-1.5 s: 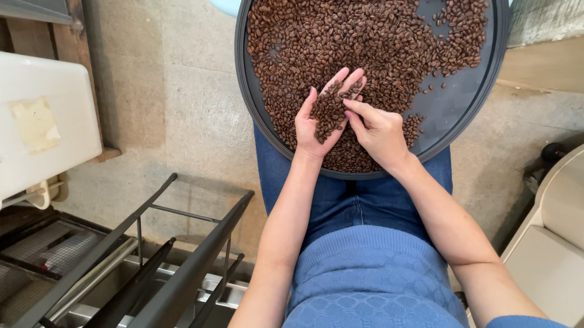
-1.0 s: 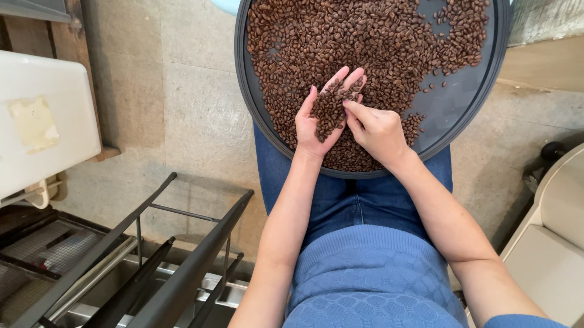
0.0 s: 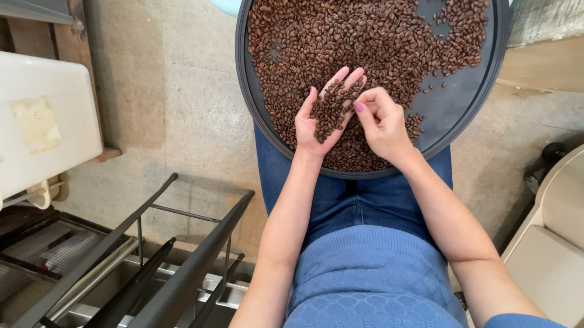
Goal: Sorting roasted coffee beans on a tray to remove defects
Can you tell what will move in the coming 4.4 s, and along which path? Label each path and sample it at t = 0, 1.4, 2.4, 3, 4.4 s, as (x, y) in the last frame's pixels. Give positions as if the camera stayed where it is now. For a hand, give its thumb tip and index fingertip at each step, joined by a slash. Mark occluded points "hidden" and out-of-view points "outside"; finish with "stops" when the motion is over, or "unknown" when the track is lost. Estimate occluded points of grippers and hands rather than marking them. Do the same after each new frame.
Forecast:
right hand: (361, 104)/(354, 107) (332, 139)/(320, 122) (342, 132)/(331, 115) (356, 114)/(350, 99) (337, 106)/(338, 105)

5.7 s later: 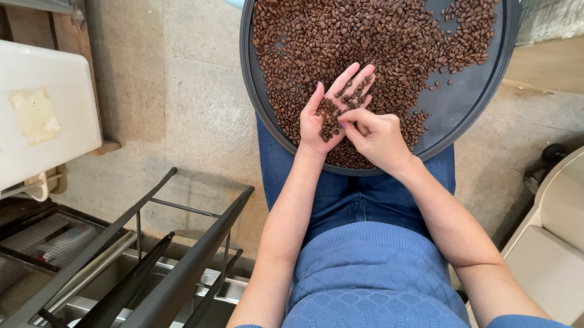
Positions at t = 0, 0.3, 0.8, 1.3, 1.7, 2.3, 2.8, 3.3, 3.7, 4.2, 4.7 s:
right hand: (348, 121)/(340, 122) (337, 139)/(325, 134) (368, 101)/(358, 93) (344, 126)/(333, 115) (351, 128)/(341, 120) (379, 97)/(372, 94) (358, 101)/(351, 97) (362, 101)/(361, 102) (389, 100)/(388, 103) (364, 102)/(356, 100) (365, 99)/(360, 101)

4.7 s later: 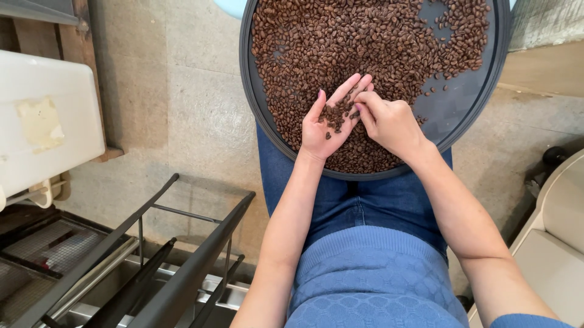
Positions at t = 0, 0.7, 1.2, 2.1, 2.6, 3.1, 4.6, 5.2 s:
left hand: (321, 89)/(359, 74) (320, 89)/(359, 74) (322, 89)/(360, 74) (322, 89)/(361, 74) (312, 88)/(343, 69) (305, 90)/(305, 63) (363, 138)/(324, 86) (357, 134)/(324, 85)
right hand: (362, 102)/(357, 103) (358, 104)/(348, 100) (354, 103)/(351, 102) (358, 103)/(355, 104) (396, 94)/(397, 97) (406, 95)/(396, 97) (394, 83)/(385, 81) (400, 84)/(395, 87)

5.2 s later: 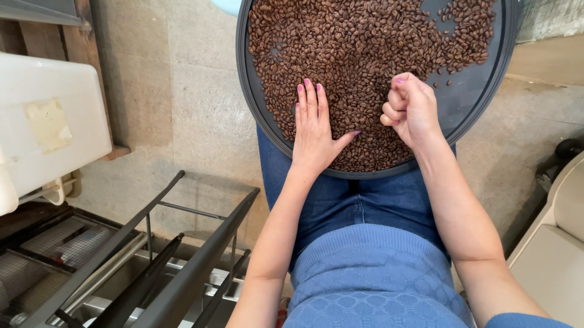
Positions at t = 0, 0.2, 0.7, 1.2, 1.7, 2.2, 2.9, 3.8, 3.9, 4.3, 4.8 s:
left hand: (356, 133)/(320, 84) (355, 132)/(321, 84) (347, 126)/(322, 84) (341, 126)/(322, 85) (342, 127)/(321, 85) (337, 123)/(321, 84) (369, 159)/(325, 99) (369, 156)/(331, 99) (368, 155)/(330, 99) (359, 127)/(333, 86) (340, 108)/(334, 86)
right hand: (397, 82)/(392, 85) (398, 87)/(394, 89) (391, 92)/(379, 87) (373, 96)/(364, 87) (353, 95)/(346, 87) (353, 93)/(352, 90) (394, 102)/(392, 99) (394, 103)/(393, 99) (391, 105)/(392, 99) (368, 116)/(365, 106) (375, 116)/(373, 107)

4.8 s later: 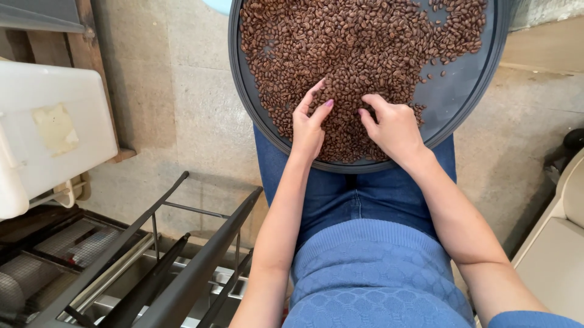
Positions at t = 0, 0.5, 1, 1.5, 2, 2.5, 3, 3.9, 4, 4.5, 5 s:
left hand: (331, 101)/(325, 78) (303, 90)/(324, 79) (304, 89)/(325, 78) (303, 89)/(326, 77) stops
right hand: (366, 107)/(364, 98) (371, 104)/(369, 98) (361, 103)/(357, 101) (350, 102)/(347, 96) (357, 101)/(356, 107) (358, 97)/(346, 101) (347, 89)/(334, 83) (367, 99)/(354, 101) (367, 102)/(355, 106) (342, 111)/(333, 102) (340, 101)/(335, 101)

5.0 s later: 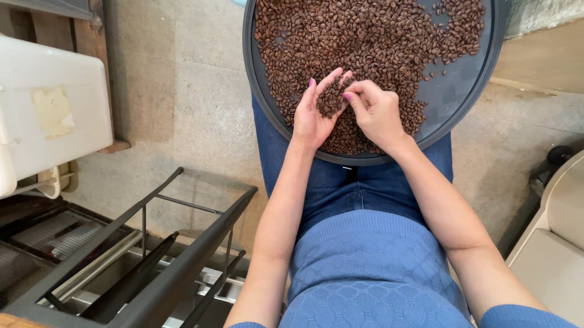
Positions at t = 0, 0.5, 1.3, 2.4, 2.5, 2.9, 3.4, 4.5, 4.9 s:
left hand: (310, 78)/(339, 68) (309, 78)/(339, 67) (308, 78)/(338, 69) (303, 76)/(339, 61) (303, 76)/(337, 60) (307, 78)/(337, 60) (303, 80)/(340, 64) (299, 80)/(342, 65) (295, 79)/(341, 63)
right hand: (349, 93)/(344, 93) (354, 108)/(344, 106) (367, 86)/(355, 79) (377, 89)/(367, 86) (377, 92)/(367, 88) (352, 104)/(345, 93) (341, 97)/(332, 96) (347, 108)/(335, 107) (367, 98)/(355, 95)

